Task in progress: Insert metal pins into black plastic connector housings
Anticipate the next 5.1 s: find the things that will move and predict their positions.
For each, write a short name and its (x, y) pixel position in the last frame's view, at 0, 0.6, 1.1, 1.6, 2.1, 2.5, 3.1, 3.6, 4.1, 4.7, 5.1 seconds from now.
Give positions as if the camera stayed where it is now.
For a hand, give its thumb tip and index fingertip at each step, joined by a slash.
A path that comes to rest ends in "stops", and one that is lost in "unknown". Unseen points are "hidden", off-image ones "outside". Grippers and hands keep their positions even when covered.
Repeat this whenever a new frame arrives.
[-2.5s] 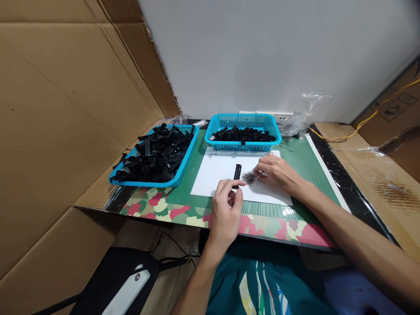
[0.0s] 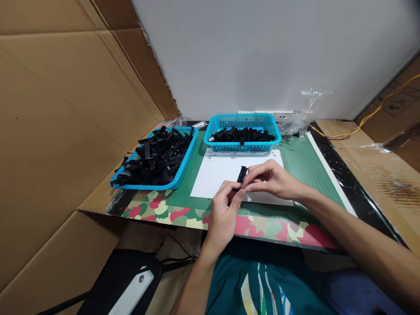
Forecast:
black plastic connector housing: (241, 177) (242, 181) (245, 176) (240, 178) (242, 180) (245, 180) (243, 191) (251, 196) (251, 197) (248, 195) (209, 126)
thin metal rod tool: hidden hidden hidden (253, 209) (255, 209) (258, 198) (257, 189) (256, 174) (253, 175) (256, 176) (273, 151)
left hand: (245, 187)/(248, 191) (250, 191)/(247, 198) (247, 192)/(253, 190) (242, 192)/(235, 177) (243, 193)/(239, 179) (236, 186)/(243, 181) (248, 192)/(244, 189) (252, 199)/(252, 196) (251, 199)/(252, 195) (250, 197)/(250, 194) (214, 127)/(212, 126)
right hand: (245, 191)/(242, 189) (249, 193)/(246, 194) (255, 188)/(253, 191) (250, 196)/(247, 200) (250, 196)/(245, 200) (250, 190)/(244, 192) (256, 185)/(248, 184) (249, 184)/(253, 184) (247, 185)/(252, 186) (251, 180)/(254, 185) (271, 157)/(270, 158)

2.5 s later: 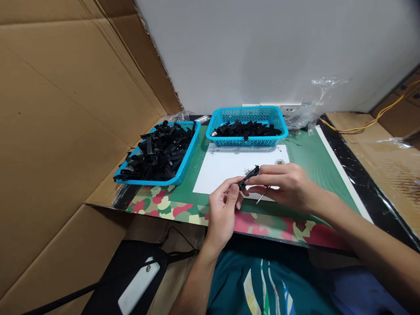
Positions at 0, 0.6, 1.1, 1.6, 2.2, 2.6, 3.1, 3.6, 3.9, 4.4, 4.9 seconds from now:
black plastic connector housing: (248, 177) (246, 187) (255, 193) (254, 193) (251, 192) (211, 119) hidden hidden hidden hidden hidden
black plastic connector housing: hidden hidden hidden hidden hidden hidden hidden hidden (144, 123) (209, 145) (264, 186)
thin metal rod tool: (262, 196) (261, 186) (260, 170) (257, 171) (260, 172) (279, 145) (286, 143) (290, 145) (292, 147) (295, 148) (278, 162)
left hand: (238, 183)/(246, 178) (251, 189)/(248, 185) (256, 195)/(256, 193) (255, 196)/(256, 192) (253, 193)/(254, 190) (216, 120)/(214, 119) (183, 130)/(182, 132) (168, 141)/(167, 140) (145, 124)/(146, 118) (205, 143)/(205, 136) (255, 191)/(267, 184)
right hand: (254, 187)/(248, 189) (260, 182)/(252, 180) (253, 180)/(256, 181) (251, 181)/(256, 182) (255, 176)/(258, 182) (276, 152)/(275, 153) (283, 146)/(277, 147) (292, 150)/(287, 155) (289, 158)/(289, 161) (287, 155)/(293, 158) (271, 180)/(278, 179)

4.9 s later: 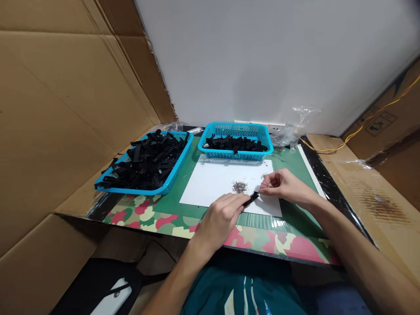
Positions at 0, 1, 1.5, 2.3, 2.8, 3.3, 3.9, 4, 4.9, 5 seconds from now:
black plastic connector housing: (251, 199) (250, 202) (250, 201) (251, 199) (246, 199) (245, 189) (233, 178) stops
thin metal rod tool: (264, 178) (260, 190) (262, 188) (263, 175) (265, 162) (262, 173) (263, 172) (263, 174) (252, 172) (252, 173)
left hand: (243, 205)/(253, 198) (251, 210)/(253, 205) (250, 209)/(252, 204) (250, 207)/(253, 204) (248, 203)/(252, 195) (238, 199)/(245, 197) (232, 192)/(238, 183) (232, 192)/(239, 183) (230, 189)/(233, 188) (230, 189)/(232, 188)
right hand: (258, 194)/(264, 193) (256, 194)/(262, 198) (260, 190)/(260, 194) (252, 180)/(258, 186) (262, 168)/(260, 174) (255, 177)/(254, 179) (259, 174)/(257, 177) (259, 178)/(257, 180) (247, 177)/(245, 177) (248, 177)/(246, 178)

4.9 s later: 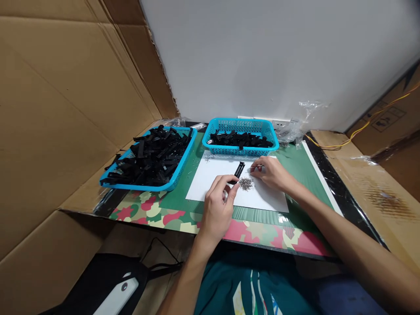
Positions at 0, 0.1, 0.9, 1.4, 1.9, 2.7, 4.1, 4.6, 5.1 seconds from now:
black plastic connector housing: (238, 172) (238, 172) (239, 172) (239, 172) (239, 172) (242, 182) (239, 177) (232, 177) (238, 180)
thin metal rod tool: (257, 167) (257, 168) (260, 173) (259, 173) (259, 173) (268, 188) (260, 191) (263, 203) (259, 209)
left hand: (237, 184)/(239, 182) (237, 184)/(239, 183) (237, 184)/(240, 183) (238, 185)/(240, 183) (238, 185)/(241, 183) (241, 186)/(244, 192) (238, 185)/(241, 183) (239, 190)/(229, 176) (243, 193)/(236, 178)
right hand: (252, 173)/(250, 172) (253, 173)/(250, 173) (255, 177)/(252, 179) (255, 177)/(251, 177) (255, 175)/(251, 178) (245, 190)/(241, 189) (244, 184)/(242, 188) (246, 188)/(249, 197) (249, 190)/(250, 201)

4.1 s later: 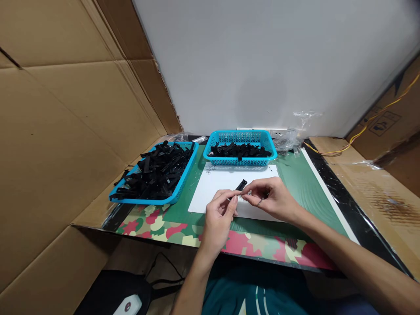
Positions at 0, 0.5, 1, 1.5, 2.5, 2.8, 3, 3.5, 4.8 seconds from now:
black plastic connector housing: (239, 188) (232, 188) (238, 191) (240, 193) (245, 194) (241, 205) (241, 201) (251, 210) (251, 206)
thin metal rod tool: (260, 201) (262, 214) (259, 220) (262, 222) (264, 207) (264, 204) (265, 202) hidden (271, 165)
left hand: (238, 196)/(242, 194) (239, 201)/(229, 187) (242, 204)/(236, 190) (245, 207)/(238, 191) (246, 206)/(244, 196) (239, 198)/(248, 199) (246, 203)/(243, 193) (253, 213)/(253, 208) (251, 209)/(251, 206)
right hand: (244, 195)/(242, 199) (246, 199)/(249, 208) (249, 201)/(251, 212) (251, 203)/(251, 213) (246, 211)/(246, 212) (248, 200)/(242, 204) (249, 199)/(246, 204) (261, 185)/(249, 188) (268, 165)/(269, 167)

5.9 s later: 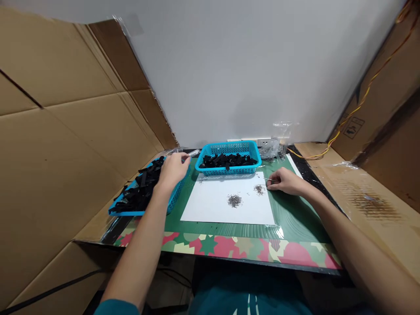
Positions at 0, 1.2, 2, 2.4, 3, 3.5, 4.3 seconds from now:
black plastic connector housing: hidden hidden (225, 209) (228, 197) (228, 202) (225, 198) (229, 199)
thin metal rod tool: hidden (265, 178) (246, 187) (244, 193) (238, 198) (237, 198) (238, 195)
left hand: (190, 159)/(192, 159) (166, 178)/(169, 177) (227, 189)/(225, 188) (233, 195)/(231, 191) (239, 200)/(239, 204) (234, 193)/(233, 199) (238, 195)/(238, 203)
right hand: (268, 187)/(270, 189) (262, 180)/(267, 181) (246, 191)/(246, 193) (242, 199)/(242, 192) (237, 203)/(240, 201) (237, 199)/(232, 201) (237, 196)/(237, 198)

